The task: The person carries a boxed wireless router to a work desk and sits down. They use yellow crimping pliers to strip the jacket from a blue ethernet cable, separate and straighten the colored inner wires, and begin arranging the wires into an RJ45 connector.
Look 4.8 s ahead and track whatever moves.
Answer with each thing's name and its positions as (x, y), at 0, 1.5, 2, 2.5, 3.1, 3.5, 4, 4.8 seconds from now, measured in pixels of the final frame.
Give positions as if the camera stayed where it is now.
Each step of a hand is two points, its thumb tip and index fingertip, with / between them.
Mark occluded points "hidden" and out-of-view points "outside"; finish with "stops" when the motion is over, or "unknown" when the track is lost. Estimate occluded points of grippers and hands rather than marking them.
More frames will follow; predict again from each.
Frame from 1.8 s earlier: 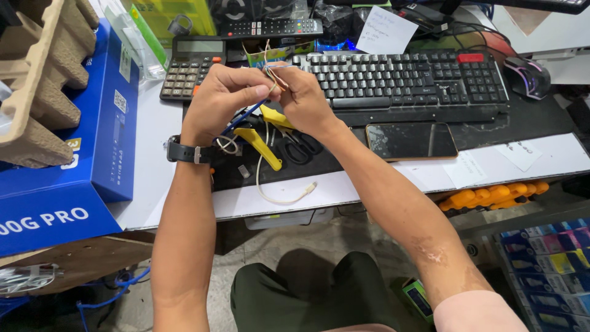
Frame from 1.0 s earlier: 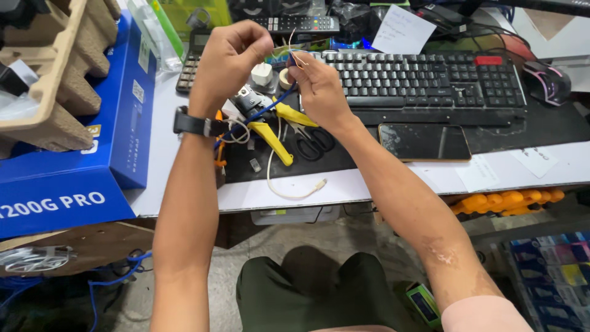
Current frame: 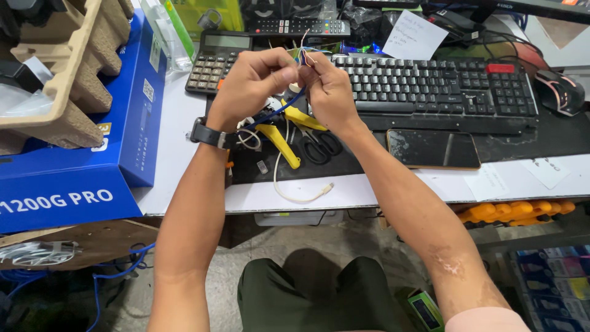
blue ethernet cable: (281, 110) (279, 111) (280, 107) (299, 93) (296, 95) (284, 103) (291, 111) (270, 113)
left hand: (292, 72)/(291, 80) (288, 63)/(287, 54) (279, 53)/(281, 61) (287, 68)/(289, 35) (295, 66)/(298, 53) (291, 64)/(296, 59) (298, 78)/(301, 74) (283, 52)/(286, 36)
right hand: (303, 69)/(297, 65) (307, 76)/(292, 64) (301, 71)/(293, 70) (311, 60)/(305, 65) (304, 69)/(295, 68) (301, 74)/(290, 73) (304, 67)/(298, 79) (292, 83)/(287, 84)

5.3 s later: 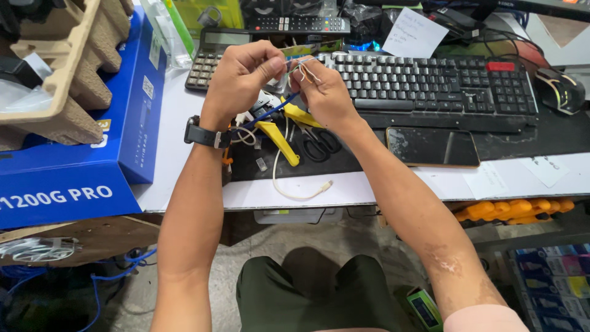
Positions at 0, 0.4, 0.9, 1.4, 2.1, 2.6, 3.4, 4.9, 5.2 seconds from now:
blue ethernet cable: (276, 109) (275, 112) (273, 112) (274, 112) (273, 112) (273, 113) (271, 111) (275, 93) (274, 100)
left hand: (281, 62)/(280, 70) (277, 59)/(265, 74) (265, 47)/(270, 54) (284, 60)/(284, 63) (282, 67)/(279, 69) (277, 62)/(274, 63) (271, 46)/(276, 54) (289, 69)/(290, 60) (291, 70)/(292, 67)
right hand: (298, 76)/(288, 73) (294, 83)/(289, 84) (293, 81)/(285, 75) (291, 82)/(285, 83) (292, 82)/(283, 76) (293, 77)/(287, 74) (297, 77)/(285, 74) (323, 55)/(315, 74) (312, 69)/(314, 72)

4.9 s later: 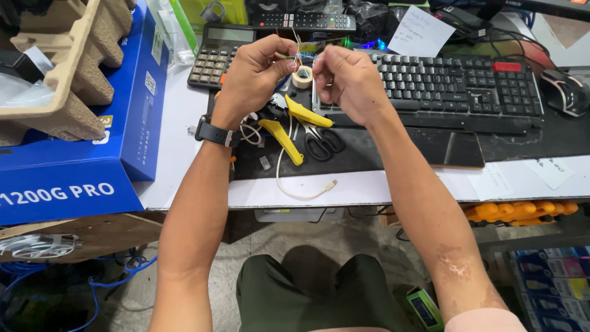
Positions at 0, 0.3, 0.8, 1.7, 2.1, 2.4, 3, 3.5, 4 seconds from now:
blue ethernet cable: (280, 88) (280, 95) (273, 95) (275, 96) (268, 102) (265, 110) (192, 158) (198, 157) (202, 156)
left hand: (295, 63)/(296, 55) (297, 65)/(298, 62) (293, 65)/(295, 63) (292, 62)/(297, 61) (293, 76)/(299, 79) (294, 75)/(297, 81) (281, 77)/(287, 74) (294, 116)/(302, 96) (299, 120)/(305, 98)
right hand: (330, 50)/(321, 69) (319, 64)/(320, 68) (334, 45)/(344, 52) (310, 65)/(305, 53) (318, 67)/(315, 65) (312, 68)/(307, 68) (306, 86)/(306, 84) (324, 117)/(321, 104) (318, 109)/(320, 107)

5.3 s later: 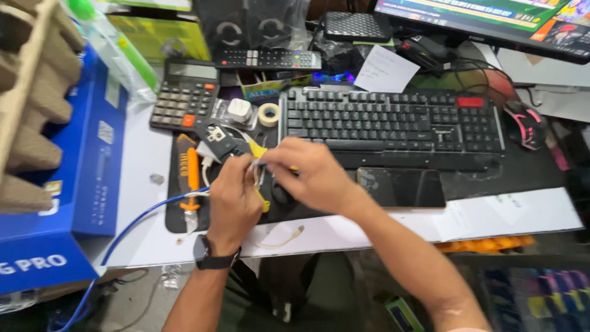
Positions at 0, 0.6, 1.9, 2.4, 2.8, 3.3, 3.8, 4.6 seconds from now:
blue ethernet cable: (166, 201) (166, 197) (121, 251) (261, 197) (257, 222) stops
left hand: (248, 168)/(251, 159) (272, 146)/(276, 150) (258, 129)/(264, 132) (287, 115)/(284, 113) (303, 134)/(299, 131) (306, 138)/(305, 130) (310, 148)/(304, 139) (306, 144)/(300, 139)
right hand: (271, 169)/(265, 160) (310, 152)/(309, 155) (300, 108)/(297, 95) (320, 91)/(312, 86) (330, 98)/(316, 94) (317, 109)/(309, 106) (325, 109)/(317, 104) (307, 127)/(309, 107)

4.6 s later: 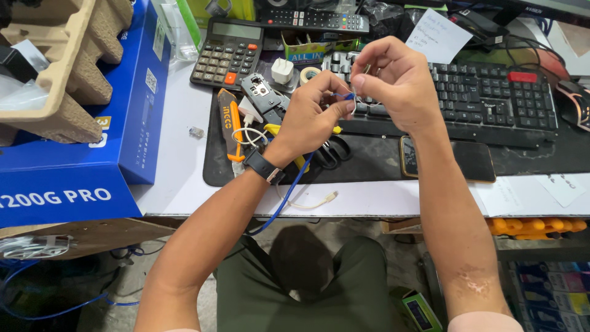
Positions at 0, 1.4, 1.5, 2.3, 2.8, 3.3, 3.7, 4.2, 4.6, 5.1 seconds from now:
blue ethernet cable: (296, 180) (292, 166) (300, 161) (307, 166) (311, 168) (311, 168) (311, 167) (316, 170) stops
left hand: (351, 103)/(346, 97) (348, 102)/(345, 100) (342, 102)/(339, 104) (339, 101)/(338, 107) (341, 104)/(336, 106) (338, 93)/(333, 98) (337, 90)/(333, 95) (349, 110)/(346, 111) (347, 108)/(347, 109) (342, 110)/(338, 116)
right hand: (358, 81)/(361, 60) (344, 88)/(350, 89) (341, 91)/(348, 92) (344, 82)/(346, 87) (359, 79)/(356, 92) (353, 97)/(353, 91) (361, 91)/(356, 89) (360, 88)/(355, 89) (358, 87)/(352, 87) (355, 86)/(354, 83)

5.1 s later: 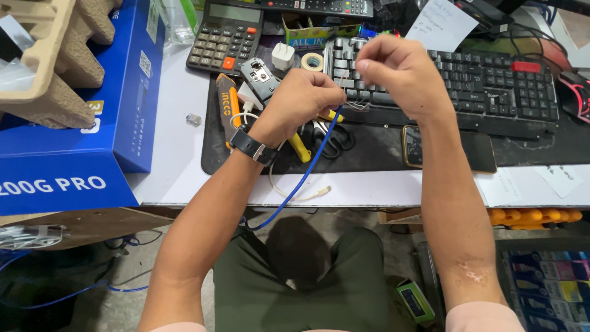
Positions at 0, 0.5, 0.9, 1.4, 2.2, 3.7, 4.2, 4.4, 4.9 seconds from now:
blue ethernet cable: (317, 156) (317, 157) (317, 151) (321, 147) (301, 152) stops
left hand: (343, 97)/(340, 103) (340, 92)/(336, 99) (340, 75)/(341, 77) (341, 75)/(342, 78) (340, 81)/(340, 86) (336, 71)/(335, 77) (338, 71)/(336, 76) (339, 74)/(335, 79) (333, 67)/(332, 72)
right hand: (358, 71)/(357, 68) (339, 124)/(331, 106) (357, 73)/(357, 65) (348, 62)/(370, 51) (350, 61)/(375, 53) (350, 54)/(353, 63) (350, 67)/(349, 72) (349, 60)/(348, 69) (343, 78)/(342, 74)

